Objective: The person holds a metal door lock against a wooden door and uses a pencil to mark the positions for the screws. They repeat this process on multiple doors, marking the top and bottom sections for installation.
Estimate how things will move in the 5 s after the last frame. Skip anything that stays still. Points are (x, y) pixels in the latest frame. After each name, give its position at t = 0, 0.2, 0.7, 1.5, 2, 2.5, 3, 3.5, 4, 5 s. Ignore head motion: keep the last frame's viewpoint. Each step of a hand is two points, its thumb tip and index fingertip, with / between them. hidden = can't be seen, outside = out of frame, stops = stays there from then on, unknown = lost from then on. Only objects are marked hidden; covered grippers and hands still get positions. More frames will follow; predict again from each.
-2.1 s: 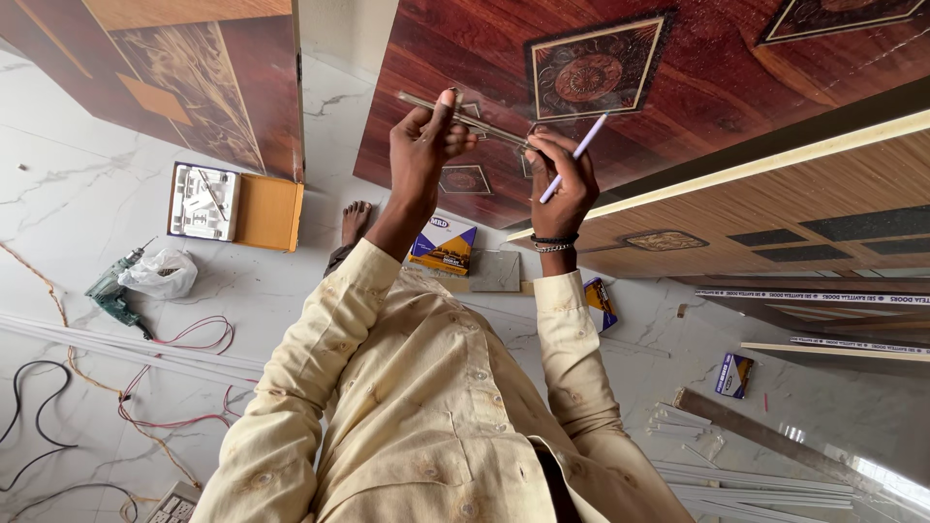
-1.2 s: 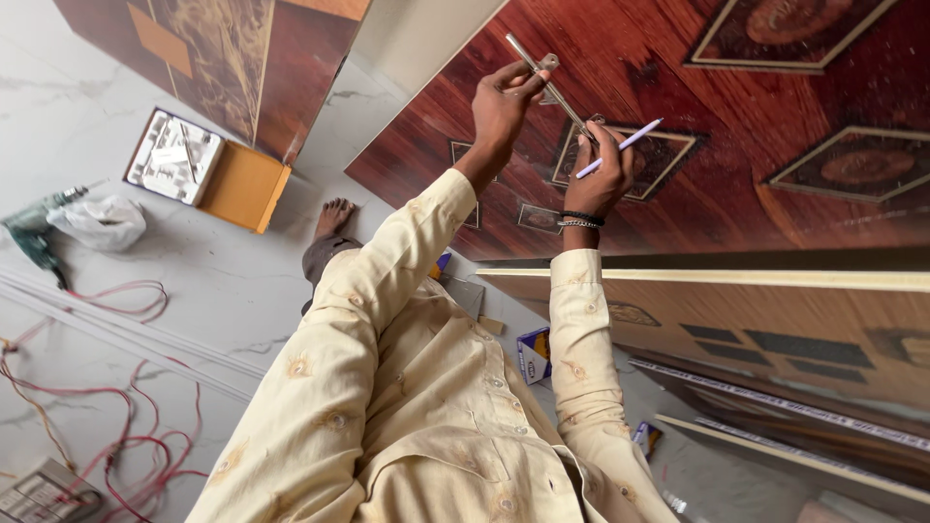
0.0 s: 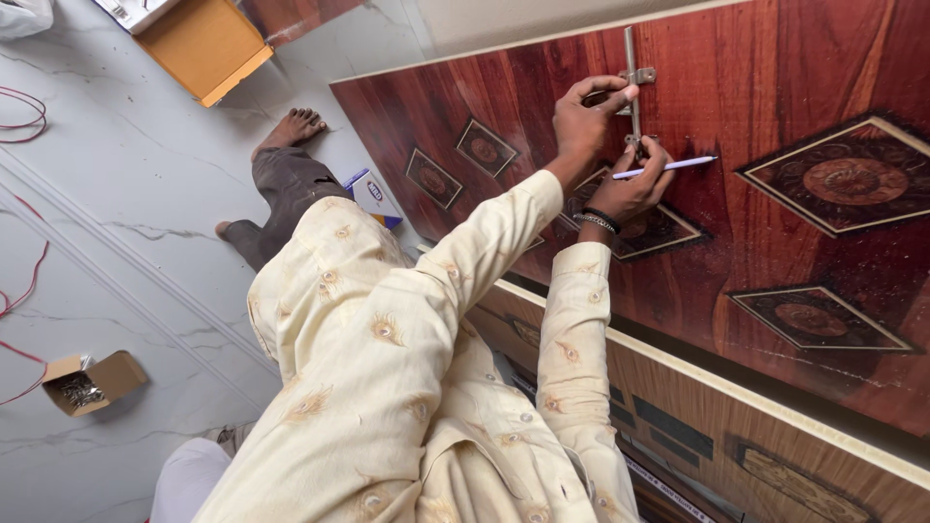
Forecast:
metal sliding door bolt: (634, 93) (633, 87) (624, 81) (635, 88) (640, 91) (614, 92) (608, 98) (606, 94) (605, 79) outside
light purple pencil: (664, 167) (665, 164) (659, 162) (660, 171) (663, 175) (650, 168) (644, 173) (632, 168) (631, 162) outside
left hand: (639, 82)/(629, 75) (639, 79)/(632, 69) (631, 70)/(622, 48) (655, 136)/(636, 73) (653, 137)/(637, 77) (625, 123)/(610, 72) (618, 100)/(606, 74) (631, 68)/(609, 85) (626, 58)/(596, 74) outside
right hand: (633, 145)/(646, 138) (633, 143)/(647, 135) (630, 140)/(642, 132) (629, 139)/(647, 137) (639, 143)/(652, 139) (625, 141)/(636, 133) (616, 150)/(629, 139) (610, 139)/(621, 127) (604, 136)/(620, 122) outside

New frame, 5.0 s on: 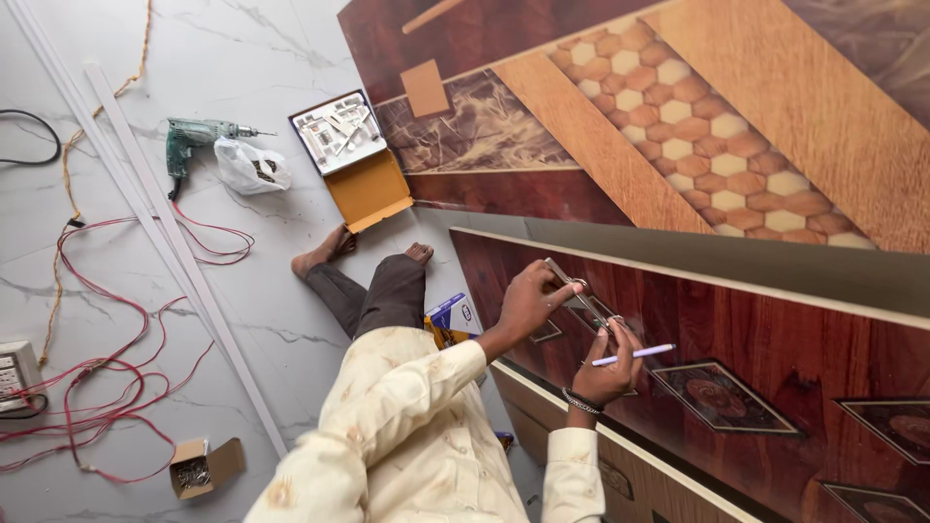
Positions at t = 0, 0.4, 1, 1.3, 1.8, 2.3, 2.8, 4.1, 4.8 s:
metal sliding door bolt: (580, 295) (566, 306) (636, 406) (633, 443) (626, 490) (621, 462) (629, 442) (548, 284) outside
light purple pencil: (634, 354) (628, 369) (673, 490) outside outside outside (640, 517) (632, 323) outside
left hand: (580, 288)/(559, 289) (568, 303)/(551, 296) (644, 404)/(618, 388) (643, 445)/(616, 429) (639, 513)/(624, 479) (629, 475)/(610, 447) (638, 447)/(611, 426) (543, 292)/(535, 284) outside
right hand: (604, 329)/(612, 321) (592, 344)/(604, 337) (653, 449)/(668, 449) (639, 483)/(652, 484) (633, 515)/(638, 516) (629, 501)/(633, 499) (637, 480)/(643, 478) (589, 308)/(605, 300) outside

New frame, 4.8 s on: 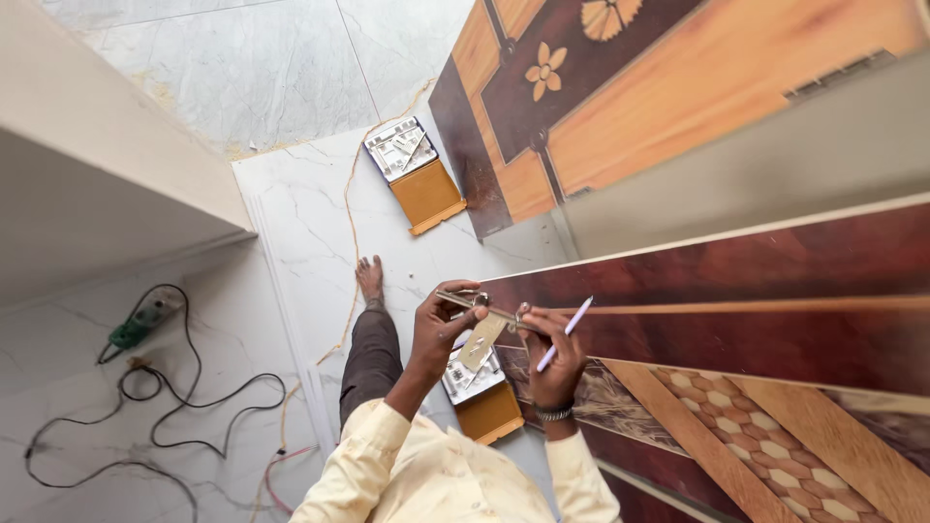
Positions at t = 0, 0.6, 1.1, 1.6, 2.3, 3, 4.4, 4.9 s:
metal sliding door bolt: (484, 309) outside outside outside outside outside outside outside
light purple pencil: (565, 334) outside outside outside outside outside outside outside
left hand: (479, 304)/(472, 284) outside outside outside outside outside outside outside
right hand: (519, 318)/(523, 309) outside outside outside outside outside outside outside

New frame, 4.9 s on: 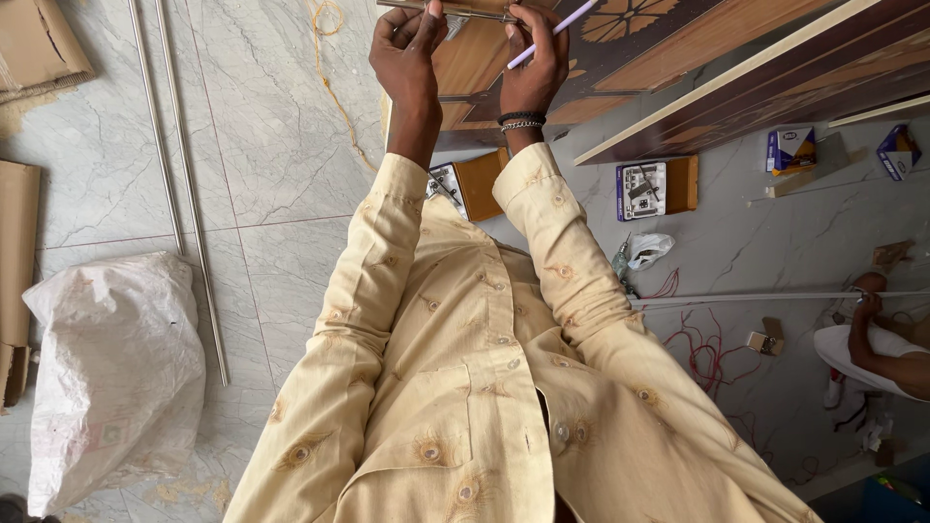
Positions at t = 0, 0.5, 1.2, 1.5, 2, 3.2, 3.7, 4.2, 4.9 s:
metal sliding door bolt: (450, 9) outside outside outside outside (464, 12) (462, 19) (461, 19) (475, 8)
light purple pencil: (554, 32) (565, 14) (564, 14) (563, 14) (564, 10) (563, 22) (557, 27) (560, 27) (572, 18)
left hand: outside/(421, 4) outside/(426, 5) outside outside outside outside (438, 3)/(429, 2) (440, 3)/(430, 6) (465, 6)/(438, 20)

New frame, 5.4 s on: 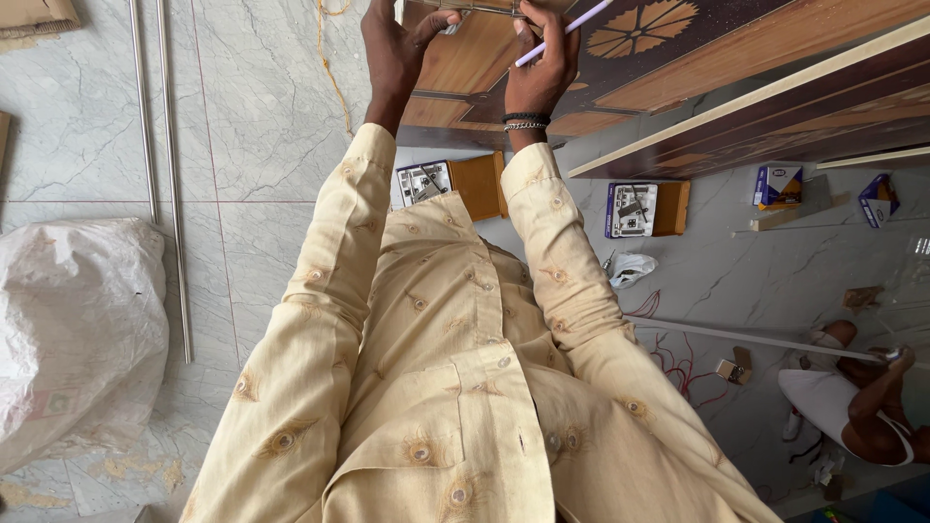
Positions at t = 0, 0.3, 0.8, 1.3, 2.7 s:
metal sliding door bolt: (456, 6) outside (461, 6) (474, 20) (469, 36)
light purple pencil: (565, 30) (568, 29) (572, 43) (581, 55) (555, 84)
right hand: outside outside (534, 18)/(539, 7) (544, 31)/(552, 17) (538, 64)/(550, 52)

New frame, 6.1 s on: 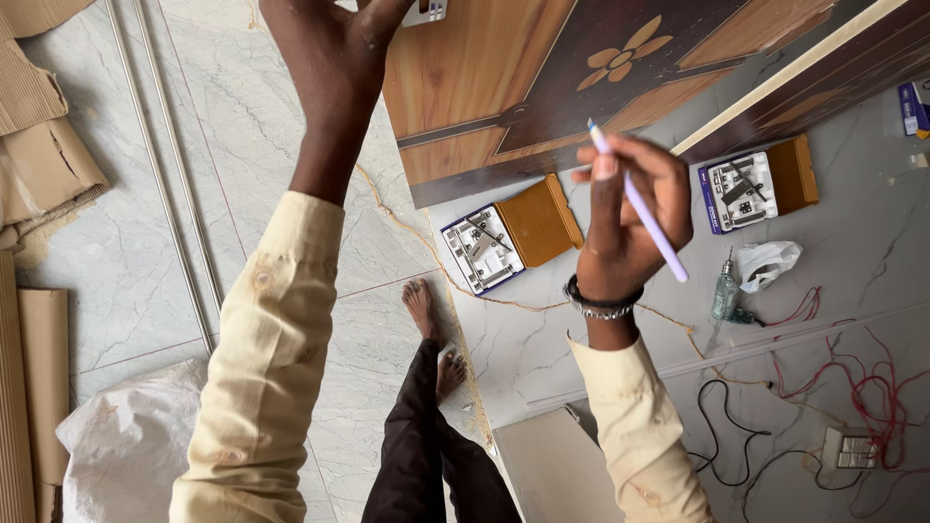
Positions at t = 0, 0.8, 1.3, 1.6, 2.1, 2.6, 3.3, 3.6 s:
metal sliding door bolt: (424, 10) outside outside (501, 126) (627, 337) outside outside outside
light purple pencil: (636, 200) outside (664, 156) (698, 240) (746, 360) outside outside outside
left hand: outside outside outside (413, 29)/(338, 2) (633, 358)/(608, 312) outside outside outside
right hand: (610, 162)/(622, 148) outside unknown

